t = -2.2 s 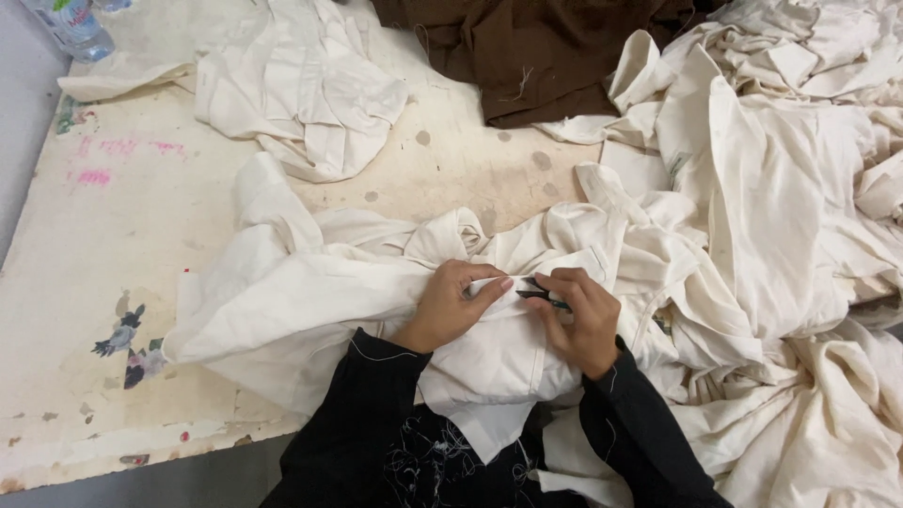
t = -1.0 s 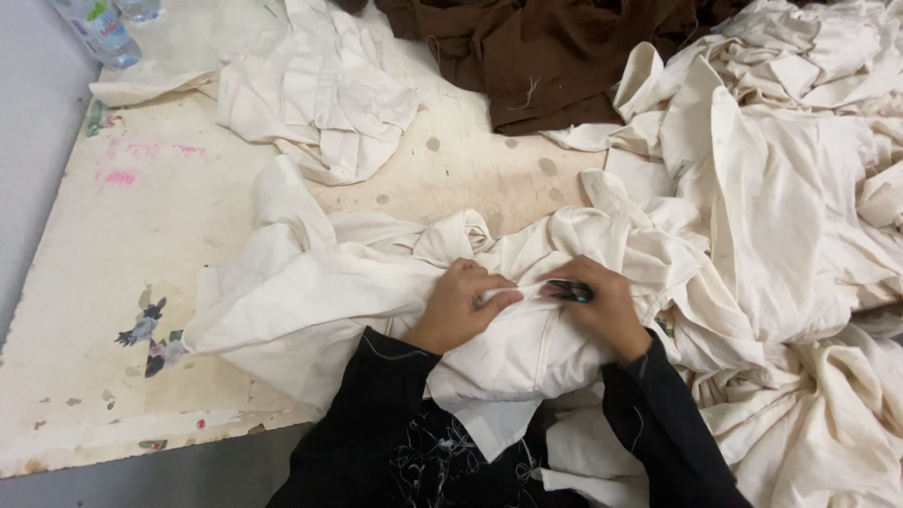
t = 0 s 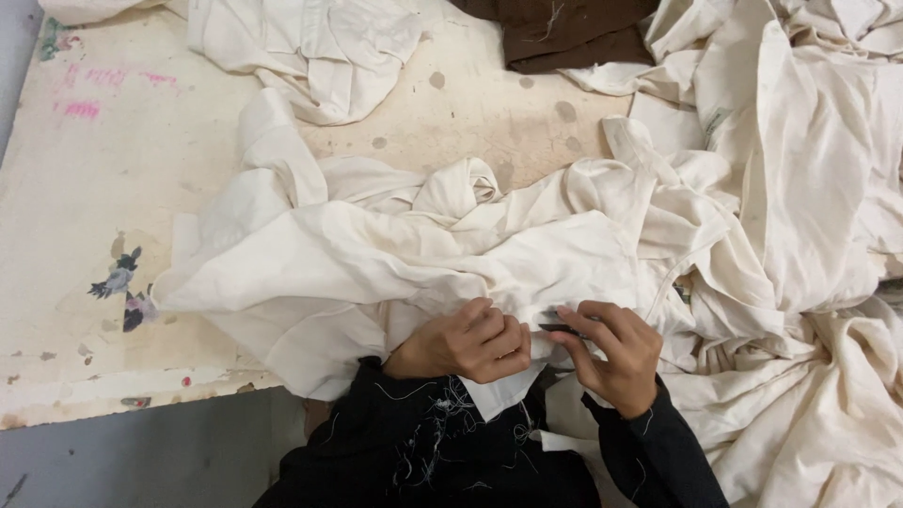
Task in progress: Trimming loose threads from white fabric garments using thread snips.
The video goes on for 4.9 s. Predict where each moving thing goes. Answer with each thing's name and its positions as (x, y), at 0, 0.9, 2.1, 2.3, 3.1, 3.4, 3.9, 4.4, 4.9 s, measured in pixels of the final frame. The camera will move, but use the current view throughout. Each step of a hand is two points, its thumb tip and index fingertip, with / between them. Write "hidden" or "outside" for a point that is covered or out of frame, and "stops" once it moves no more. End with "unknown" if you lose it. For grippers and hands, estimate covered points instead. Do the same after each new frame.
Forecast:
black thread snips: (563, 327) (591, 336) (529, 323) (527, 323) (572, 315) (536, 320) (538, 308) (531, 307) (582, 301)
left hand: (515, 326)/(512, 334) (503, 307)/(503, 313) (492, 338)/(503, 334) (496, 328)/(506, 331) (500, 291)/(497, 304) (500, 287)/(495, 305) (501, 288)/(497, 304) (500, 288)/(499, 304) (476, 297)/(476, 291)
right hand: (554, 324)/(559, 311) (583, 308)/(570, 305) (527, 329)/(529, 312) (528, 327)/(529, 314) (546, 290)/(547, 290) (527, 295)/(510, 304) (519, 309)/(537, 302) (515, 305)/(521, 297) (548, 286)/(549, 284)

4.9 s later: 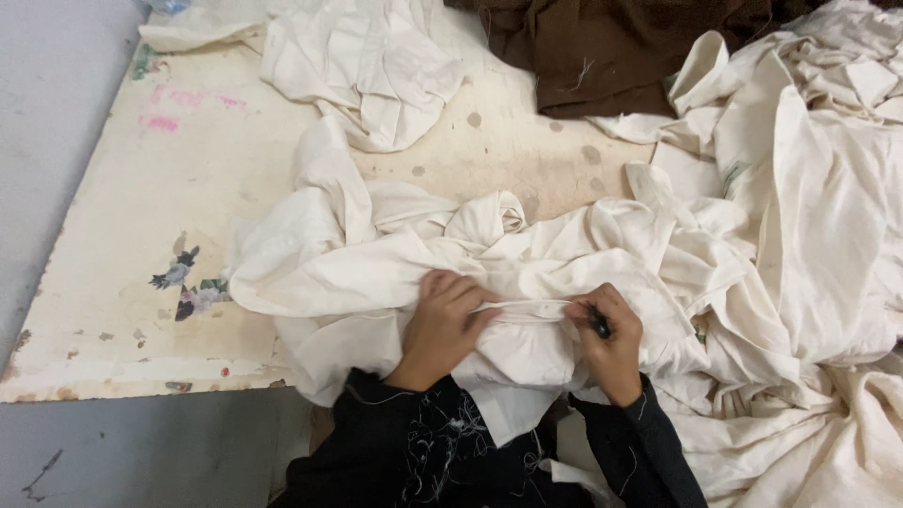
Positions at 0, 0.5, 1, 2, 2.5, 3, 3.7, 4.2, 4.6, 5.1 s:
black thread snips: (598, 323) (603, 288) (532, 318) (562, 363) (559, 363) (556, 373) (592, 314) (538, 347) (489, 324) (500, 313)
white fabric shirt: (451, 274) (458, 270) (457, 273) (463, 290) (462, 292) (461, 291) (463, 284) (453, 276) stops
left hand: (499, 310)/(499, 305) (494, 306)/(493, 317) (489, 307)/(485, 320) (492, 355)/(491, 380) (483, 361)/(487, 387) (477, 355)/(486, 387) (464, 305)/(466, 310) (462, 303)/(468, 311) (462, 308)/(464, 320) (459, 305)/(467, 311)
right hand: (566, 307)/(567, 305) (584, 278)/(591, 279) (503, 310)/(500, 305) (543, 371)/(552, 352) (540, 372)/(552, 355) (533, 381)/(547, 367) (569, 301)/(567, 302) (525, 320)/(515, 311) (493, 309)/(474, 309) (475, 323)/(491, 296)

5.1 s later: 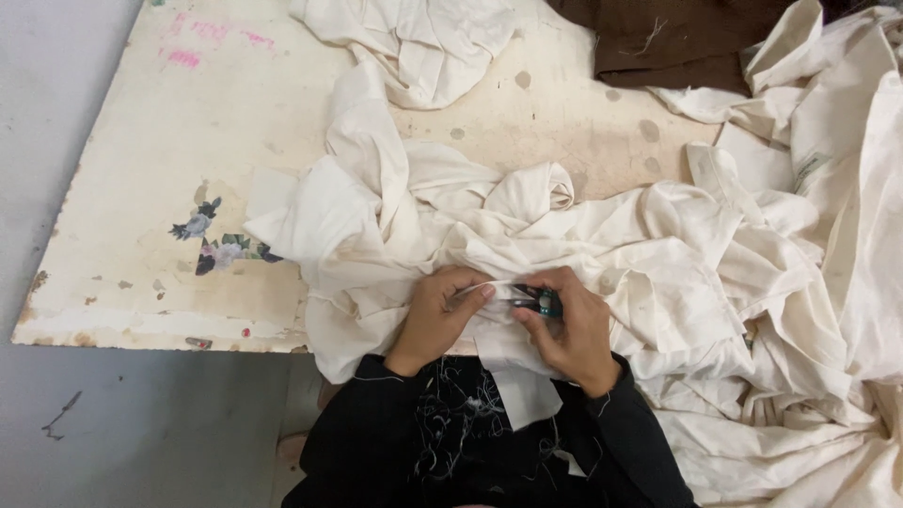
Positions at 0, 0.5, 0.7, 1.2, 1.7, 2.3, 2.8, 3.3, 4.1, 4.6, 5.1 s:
black thread snips: (538, 301) (531, 302) (553, 299) (591, 358) (569, 373) (567, 374) (565, 374) (564, 374) (602, 380) (581, 357) (591, 354)
white fabric shirt: (491, 260) (492, 261) (490, 262) (489, 271) (484, 284) (491, 283) stops
left hand: (494, 288)/(501, 294) (494, 291)/(500, 298) (499, 299)/(499, 300) (490, 336)/(489, 346) (491, 387)/(500, 398) (502, 379)/(519, 392) (505, 377)/(521, 390) (498, 352)/(508, 352) (508, 349)/(519, 350) (513, 350)/(526, 341) (530, 380)/(530, 373)
right hand: (510, 308)/(529, 281) (510, 302)/(514, 294) (515, 304)/(533, 274) (547, 360)/(560, 331) (548, 383)/(561, 362) (545, 385)/(559, 366) (544, 387)/(561, 365) (552, 356)/(561, 343) (570, 346)/(565, 340) (554, 366)/(569, 332) (549, 347)/(561, 314)

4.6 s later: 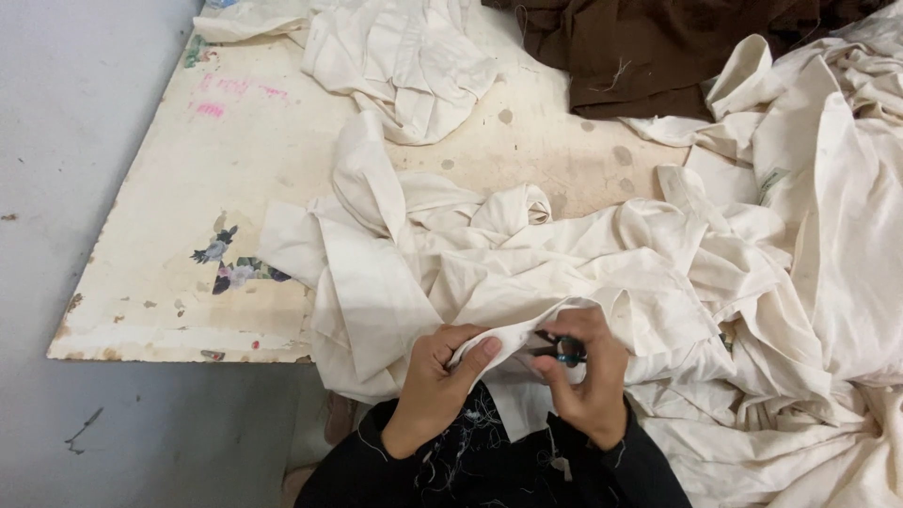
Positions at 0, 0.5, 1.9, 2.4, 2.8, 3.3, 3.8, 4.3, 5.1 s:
black thread snips: (560, 347) (571, 346) (588, 366) (554, 467) (559, 386) (535, 360) (524, 361) (532, 375) (574, 340)
left hand: (497, 340)/(510, 335) (514, 369)/(513, 363) (441, 347)/(447, 366) (443, 346)/(447, 370) (445, 332)/(442, 349) (447, 347)/(453, 379) (437, 349)/(453, 379) (438, 351)/(455, 377) (451, 339)/(447, 338)
right hand: (536, 355)/(549, 325) (533, 342)/(542, 311) (573, 335)/(547, 326) (511, 427)/(504, 426) (528, 359)/(526, 353) (513, 369)/(531, 344) (503, 366)/(515, 354) (514, 378)/(531, 362) (540, 330)/(531, 338)

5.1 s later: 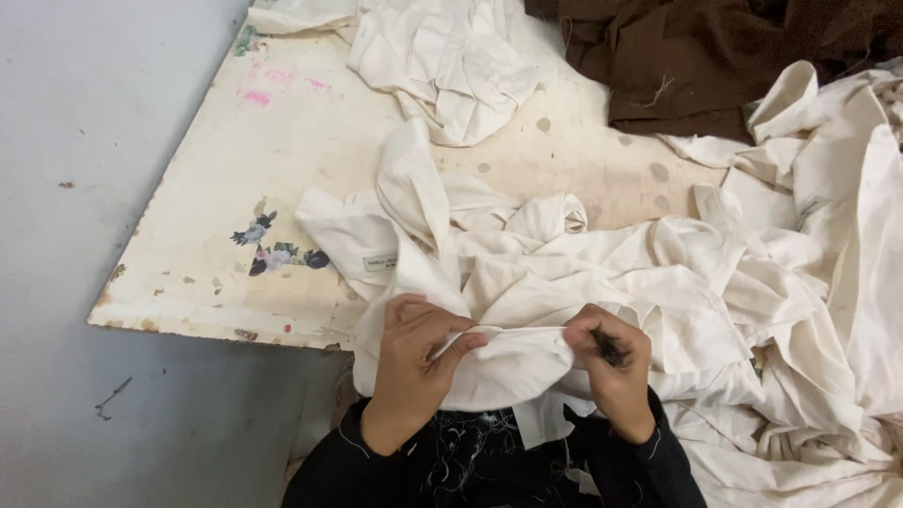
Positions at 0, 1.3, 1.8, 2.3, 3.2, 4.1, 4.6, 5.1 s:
black thread snips: (608, 347) (568, 379) (901, 289) (788, 271) (620, 244) (541, 351) (569, 321) (605, 269)
white fabric shirt: (508, 288) (514, 288) (585, 234) (505, 224) (461, 225) (450, 232) (449, 254) (480, 208)
left hand: (487, 334)/(482, 333) (443, 357)/(458, 354) (455, 69)/(456, 55) (285, 61)/(271, 59) (344, 226)/(312, 182) (339, 347)/(340, 340) (310, 412)/(279, 381) (412, 262)/(367, 226)
right hand: (573, 335)/(564, 341) (539, 389)/(537, 343) (817, 262)/(866, 234) (511, 453)/(507, 464) (611, 239)/(602, 207) (522, 326)/(509, 301) (545, 328)/(529, 315) (585, 275)/(580, 257)

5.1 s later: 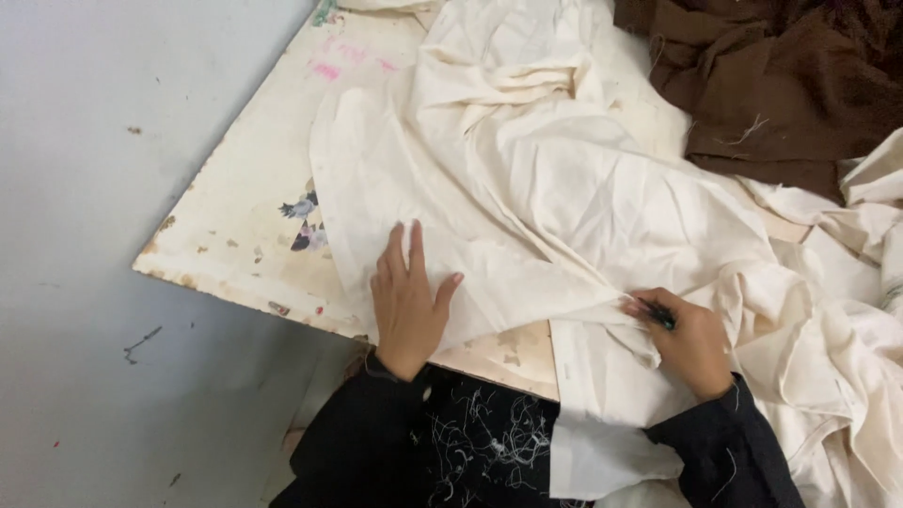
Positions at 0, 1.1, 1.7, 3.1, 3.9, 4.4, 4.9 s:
black thread snips: (657, 313) (727, 315) (722, 309) (715, 340) (730, 321) (708, 334) (725, 344)
white fabric shirt: (536, 226) (559, 231) (569, 237) (562, 240) (576, 246) (561, 243) (555, 245)
left hand: (457, 270)/(417, 225) (445, 261)/(427, 248) (514, 333)/(511, 329) (628, 344)/(645, 324) (453, 270)/(463, 296) (425, 241)/(412, 231) (624, 352)/(610, 320)
right hand: (634, 315)/(631, 295) (686, 299)/(685, 291) (689, 296)/(684, 294) (662, 338)/(667, 339) (682, 311)/(685, 300) (663, 316)/(659, 318) (685, 324)/(677, 332)

